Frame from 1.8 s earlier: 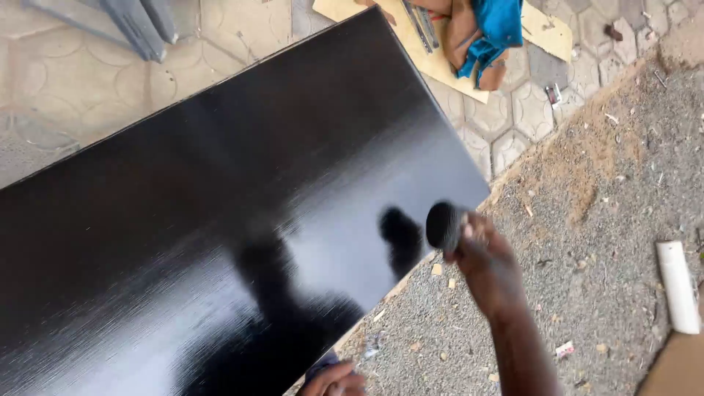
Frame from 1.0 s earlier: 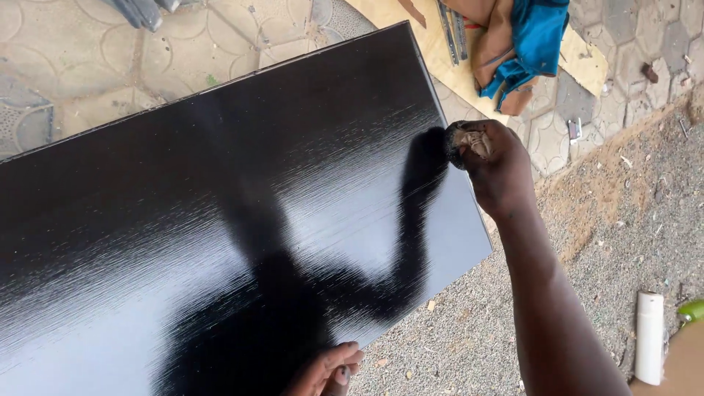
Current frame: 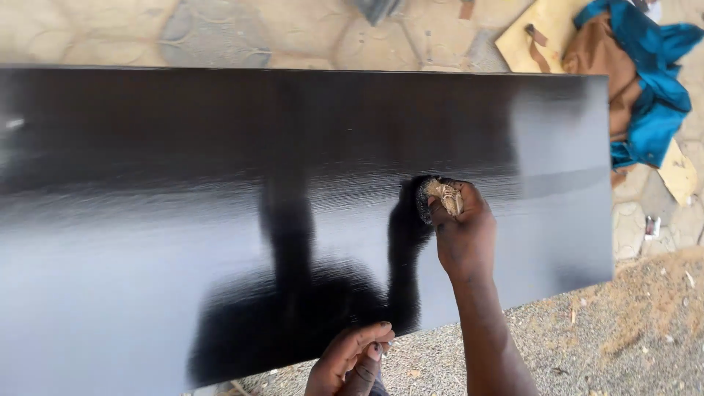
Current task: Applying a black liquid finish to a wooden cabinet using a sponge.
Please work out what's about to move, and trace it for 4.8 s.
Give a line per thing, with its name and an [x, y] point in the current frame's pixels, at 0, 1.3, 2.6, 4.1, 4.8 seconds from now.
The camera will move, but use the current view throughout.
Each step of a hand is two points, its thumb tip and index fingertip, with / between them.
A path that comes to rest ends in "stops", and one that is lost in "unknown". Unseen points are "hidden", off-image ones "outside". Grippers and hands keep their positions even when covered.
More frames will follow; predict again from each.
round black-stained sponge pad: [437, 199] outside outside hidden hidden
left hand: [376, 349]/[386, 328] outside outside unknown
right hand: [434, 199]/[438, 194] outside outside unknown

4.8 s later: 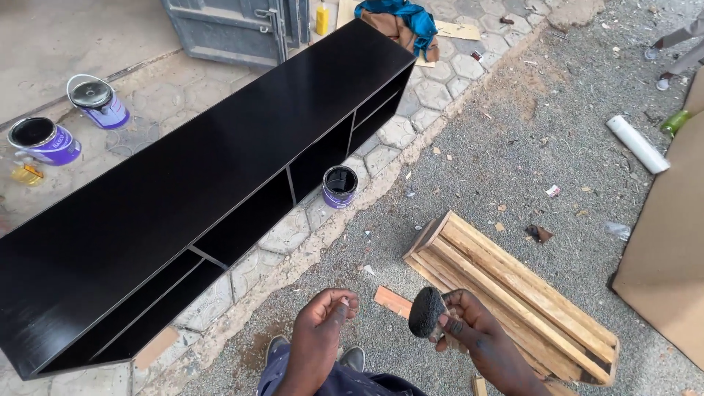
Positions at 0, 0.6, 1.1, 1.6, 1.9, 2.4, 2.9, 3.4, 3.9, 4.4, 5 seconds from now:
round black-stained sponge pad: [429, 314] [448, 261] [421, 158] [410, 117] [402, 129] [350, 172] [351, 167] [347, 179] [320, 247] [296, 291] [279, 320]
open purple paint can: [340, 187] [340, 187] [340, 187] [340, 187] [340, 187] [340, 187] [343, 184] [342, 199] [321, 243] [296, 294] [284, 312]
left hand: [346, 306]/[360, 298] [367, 228]/[378, 224] [353, 132]/[362, 133] [353, 128]/[358, 128] [366, 152]/[369, 149] [345, 207]/[348, 206] [350, 197]/[342, 199] [348, 209]/[340, 209] unknown
right hand: [441, 315]/[442, 310] [455, 266]/[456, 263] [425, 159]/[430, 157] [416, 113]/[415, 116] [405, 123]/[403, 126] [354, 170]/[355, 170] [354, 167]/[355, 167] [349, 174]/[349, 176] [320, 246]/[315, 243] [301, 293]/[290, 288] [282, 321]/[276, 319]

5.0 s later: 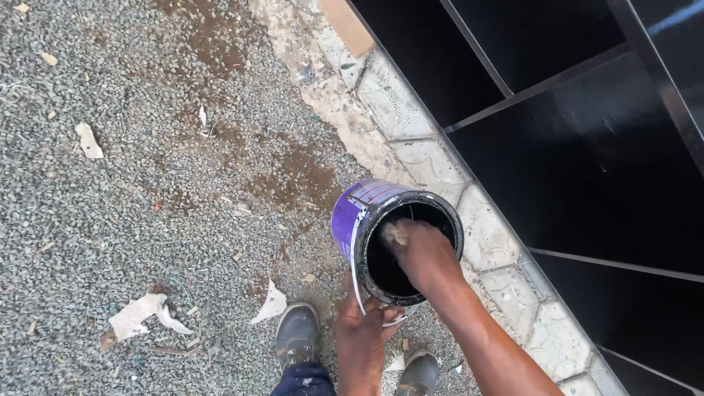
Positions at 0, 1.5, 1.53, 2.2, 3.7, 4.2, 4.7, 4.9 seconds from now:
round black-stained sponge pad: [394, 235] [444, 270] [441, 269] [445, 278] [360, 207] [403, 214] [549, 237] [546, 206]
open purple paint can: [396, 241] [421, 246] [422, 248] [419, 245] [313, 210] [300, 221] stops
left hand: [380, 308]/[353, 268] [425, 302]/[389, 266] [428, 303]/[391, 266] [430, 300]/[406, 260] [328, 238]/[317, 237] [350, 246]/[356, 246] [481, 236]/[495, 245] [503, 236]/[509, 235]
right hand: [395, 246]/[393, 228] [450, 262]/[462, 269] [451, 263]/[460, 269] [449, 270]/[444, 271] [369, 193]/[357, 198] [418, 218]/[413, 199] [559, 224]/[554, 220] [561, 194]/[552, 191]

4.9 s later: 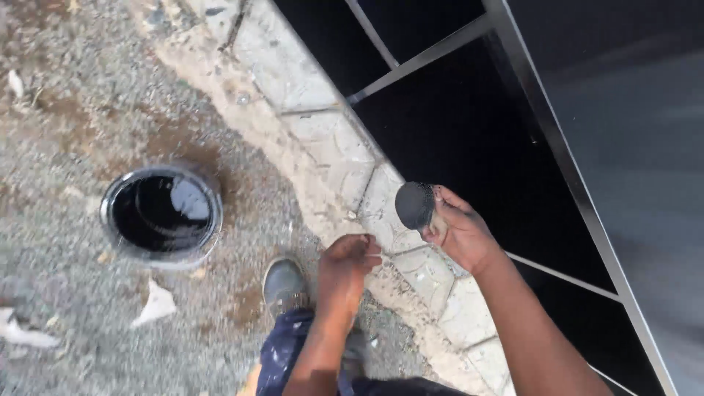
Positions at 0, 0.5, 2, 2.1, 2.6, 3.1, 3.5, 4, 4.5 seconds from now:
round black-stained sponge pad: [417, 207] [416, 149] [381, 95] [345, 137] [465, 34] [393, 116] [455, 67] [462, 16] [520, 132]
left hand: [366, 243]/[372, 242] [356, 158]/[361, 149] [338, 139]/[338, 132] [310, 146]/[314, 141] [352, 140]/[359, 135] [336, 135]/[350, 135] [349, 132]/[362, 134] [402, 146]/[409, 142] [396, 149]/[402, 146]
right hand: [431, 194]/[427, 188] [421, 143]/[421, 137] [381, 93]/[377, 92] [342, 137]/[340, 127] [462, 30]/[464, 22] [393, 119]/[396, 131] [458, 63]/[453, 62] [473, 14]/[470, 21] [524, 131]/[531, 134]

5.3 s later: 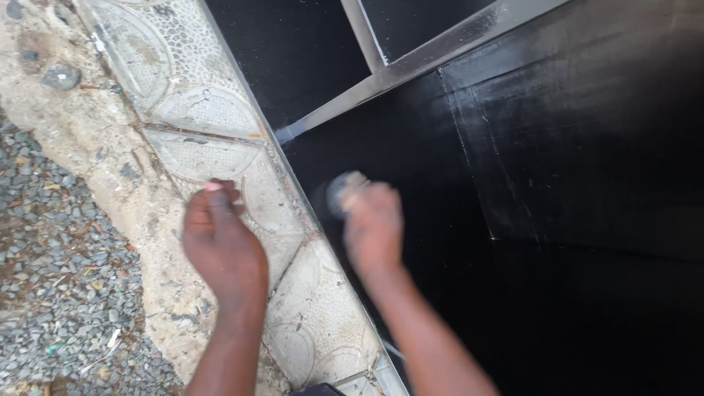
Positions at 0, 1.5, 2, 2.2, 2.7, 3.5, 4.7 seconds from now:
round black-stained sponge pad: [347, 194] [432, 141] [441, 187] [305, 289] [308, 238] [451, 239] [448, 273]
left hand: [209, 187]/[239, 187] [340, 211]/[360, 216] [272, 193]/[304, 208] [238, 197]/[272, 214] [153, 272]/[202, 270] [319, 266]/[334, 270] [359, 251]/[367, 246]
right hand: [348, 200]/[349, 205] [430, 141]/[451, 133] [449, 181]/[448, 179] [303, 297]/[306, 282] [311, 238]/[311, 237] [455, 242]/[461, 240] [457, 267]/[451, 272]

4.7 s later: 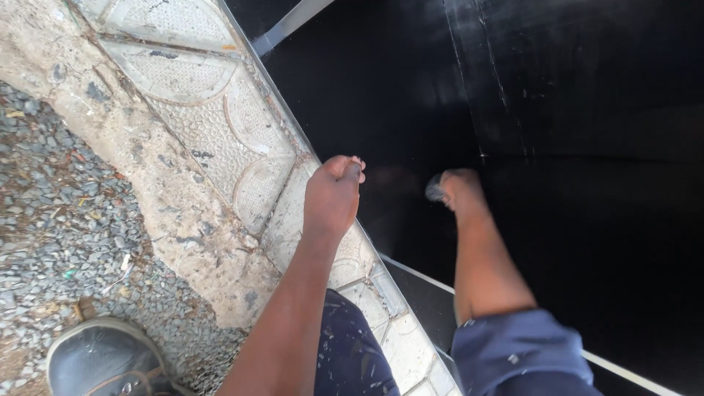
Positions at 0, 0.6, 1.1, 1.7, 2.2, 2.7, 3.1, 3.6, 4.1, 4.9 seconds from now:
round black-stained sponge pad: [437, 189] [320, 128] [442, 139] [346, 205] [432, 316] [440, 179] [422, 215] [394, 269] outside hidden
left hand: [352, 165]/[359, 161] [255, 125]/[278, 123] [273, 123]/[295, 127] [249, 181]/[274, 182] [382, 290]/[389, 288] [396, 303]/[400, 295] [326, 266]/[337, 266] [297, 364]/[324, 355] outside outside
right hand: [446, 183]/[440, 188] [321, 130]/[326, 125] [450, 132]/[450, 135] [344, 227]/[342, 227] [437, 316]/[436, 308] [433, 186]/[435, 187] [410, 204]/[412, 209] [401, 272]/[403, 267] [3, 235]/outside unknown

